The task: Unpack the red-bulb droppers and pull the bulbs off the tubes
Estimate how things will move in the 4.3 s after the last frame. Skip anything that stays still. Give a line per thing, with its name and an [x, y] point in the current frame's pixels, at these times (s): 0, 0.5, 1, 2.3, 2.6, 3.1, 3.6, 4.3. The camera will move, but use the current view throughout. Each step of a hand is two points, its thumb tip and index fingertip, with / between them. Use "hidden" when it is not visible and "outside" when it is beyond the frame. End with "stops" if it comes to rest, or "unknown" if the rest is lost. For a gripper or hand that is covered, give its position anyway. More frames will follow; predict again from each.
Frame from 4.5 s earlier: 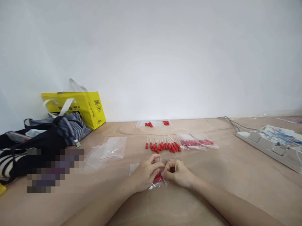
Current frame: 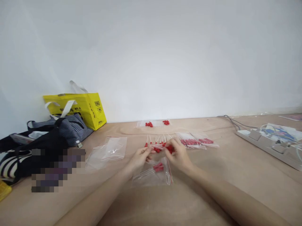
clear zip bag: [152, 173] [152, 173] [152, 173] [152, 171] [153, 172] [150, 170] [120, 145] [117, 148]
bunch of red-bulb droppers: [158, 146] [138, 145] [143, 143] [146, 144] [146, 144] [146, 144] [146, 144] hidden
bunch of red-bulb droppers: [157, 168] [157, 168] [157, 168] [156, 169] [163, 169] [183, 135] [154, 142] [150, 144]
left hand: [153, 148]/[156, 151] [144, 136]/[144, 139] [150, 137]/[147, 142] [149, 181]/[153, 161] [150, 181]/[152, 162] [144, 171]/[143, 157] [117, 145]/[115, 146] [109, 149]/[112, 142]
right hand: [169, 146]/[170, 147] [167, 158]/[162, 152] [171, 158]/[171, 159] [158, 174]/[156, 171] [164, 176]/[162, 173] [183, 138]/[182, 135] [155, 141]/[152, 141] [149, 148]/[151, 146]

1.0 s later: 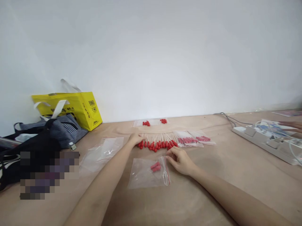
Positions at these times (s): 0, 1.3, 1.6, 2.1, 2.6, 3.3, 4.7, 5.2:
clear zip bag: [149, 173] [149, 172] [150, 173] [147, 171] [116, 146] [113, 149] [118, 152] [118, 152]
clear zip bag: [190, 140] [190, 140] [190, 140] [190, 140] [190, 140] [190, 140] [171, 166] [158, 172]
bunch of red-bulb droppers: [154, 168] [154, 170] [161, 170] [180, 135] [151, 142] [147, 144] hidden hidden
left hand: [147, 137]/[144, 142] [146, 182]/[150, 162] [147, 183]/[150, 162] [141, 172]/[140, 157] [112, 147]/[111, 147] [105, 151]/[107, 144] [157, 159]/[160, 167] [152, 172]/[152, 165]
right hand: [169, 158]/[168, 159] [156, 175]/[153, 172] [162, 176]/[159, 174] [180, 137]/[179, 134] [152, 141]/[149, 141] [146, 148]/[149, 146] [159, 171]/[153, 171] [160, 185]/[153, 161]

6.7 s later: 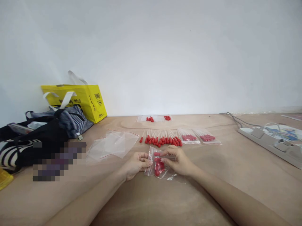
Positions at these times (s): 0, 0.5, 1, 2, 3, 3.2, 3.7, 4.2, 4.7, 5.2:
clear zip bag: [164, 165] [164, 167] [165, 168] [166, 169] [161, 163] [162, 164] [160, 163] stops
bunch of red-bulb droppers: [159, 161] [159, 165] [159, 166] [162, 168] [158, 159] [159, 160] [150, 156] [139, 163] [138, 140] [143, 138]
left hand: [156, 164]/[153, 160] [158, 165]/[155, 160] [158, 161]/[154, 161] [154, 164]/[156, 170] [156, 162]/[154, 157] [156, 163]/[154, 159] [147, 158]/[149, 156] [140, 167]/[140, 168] [144, 137]/[140, 142] [146, 135]/[142, 138]
right hand: [162, 159]/[161, 157] [156, 156]/[148, 157] [156, 158]/[154, 161] [159, 159]/[157, 165] [170, 173]/[163, 155] [168, 168]/[162, 154] stops

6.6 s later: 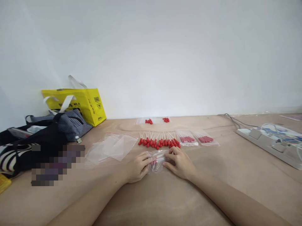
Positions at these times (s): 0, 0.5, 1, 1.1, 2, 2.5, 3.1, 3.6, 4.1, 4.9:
clear zip bag: [159, 161] [158, 161] [156, 161] [155, 162] [155, 163] [154, 163] [155, 163] [149, 173] [105, 150] [102, 150]
clear zip bag: [187, 139] [187, 139] [187, 139] [187, 139] [187, 139] [187, 139] [187, 139] [187, 139] [186, 138] [195, 139]
bunch of red-bulb droppers: [154, 163] [152, 162] [142, 161] [138, 162] [131, 143] [138, 143] stops
left hand: [150, 167]/[159, 161] [149, 163]/[154, 160] [142, 162]/[146, 163] [141, 163]/[144, 163] [138, 139]/[137, 141] [140, 137]/[139, 143] [132, 140]/[134, 141] [145, 167]/[143, 165] [107, 147]/[103, 145] [128, 149]/[129, 145]
right hand: [164, 164]/[165, 161] [166, 164]/[166, 163] [166, 165]/[166, 162] [166, 164]/[167, 163] [167, 165]/[168, 164] [167, 165]/[168, 164] [167, 165]/[166, 163] [166, 166]/[162, 161] [190, 148]/[187, 145] [197, 140]/[198, 143]

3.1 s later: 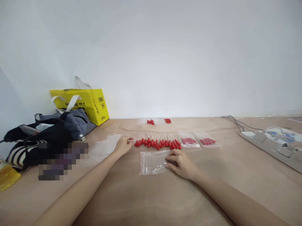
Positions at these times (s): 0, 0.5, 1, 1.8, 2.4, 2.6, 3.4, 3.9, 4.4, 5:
clear zip bag: [155, 163] [149, 173] [107, 149] [105, 148] [105, 148] [105, 148] hidden hidden hidden hidden
clear zip bag: [189, 140] [189, 140] [187, 139] [196, 140] [167, 169] [163, 168] [160, 173] stops
left hand: [134, 140]/[135, 141] [146, 167]/[143, 164] [109, 146]/[105, 144] [129, 149]/[130, 144] [159, 157]/[156, 162] [159, 164]/[155, 160] [160, 168]/[155, 163] [158, 168]/[154, 161] [155, 166]/[156, 161] [156, 169]/[155, 165]
right hand: [167, 166]/[166, 163] [167, 166]/[162, 161] [191, 149]/[188, 146] [198, 141]/[199, 145] [155, 163]/[153, 166] [162, 161]/[159, 160] [156, 161]/[149, 164] [157, 161]/[152, 165] [155, 163]/[148, 158] [154, 167]/[151, 167]

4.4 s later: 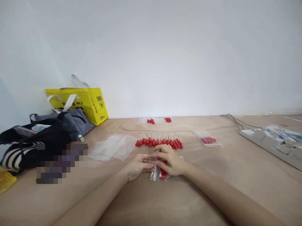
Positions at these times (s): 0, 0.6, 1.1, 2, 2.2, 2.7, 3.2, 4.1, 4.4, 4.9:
bunch of red-bulb droppers: [163, 166] [163, 171] [161, 171] [157, 163] [158, 163] [156, 165] [154, 163] [108, 135] [128, 141] [134, 143]
left hand: [158, 166]/[158, 160] [159, 169]/[157, 165] [160, 168]/[156, 164] [152, 163]/[154, 160] [155, 166]/[157, 161] [158, 170]/[156, 168] [155, 167]/[158, 166] [106, 136]/[107, 134] [127, 139]/[126, 139] [137, 147]/[136, 142]
right hand: [157, 163]/[150, 158] [157, 167]/[154, 167] [155, 164]/[154, 168] [169, 176]/[164, 160] [169, 176]/[163, 160] [169, 171]/[164, 159] stops

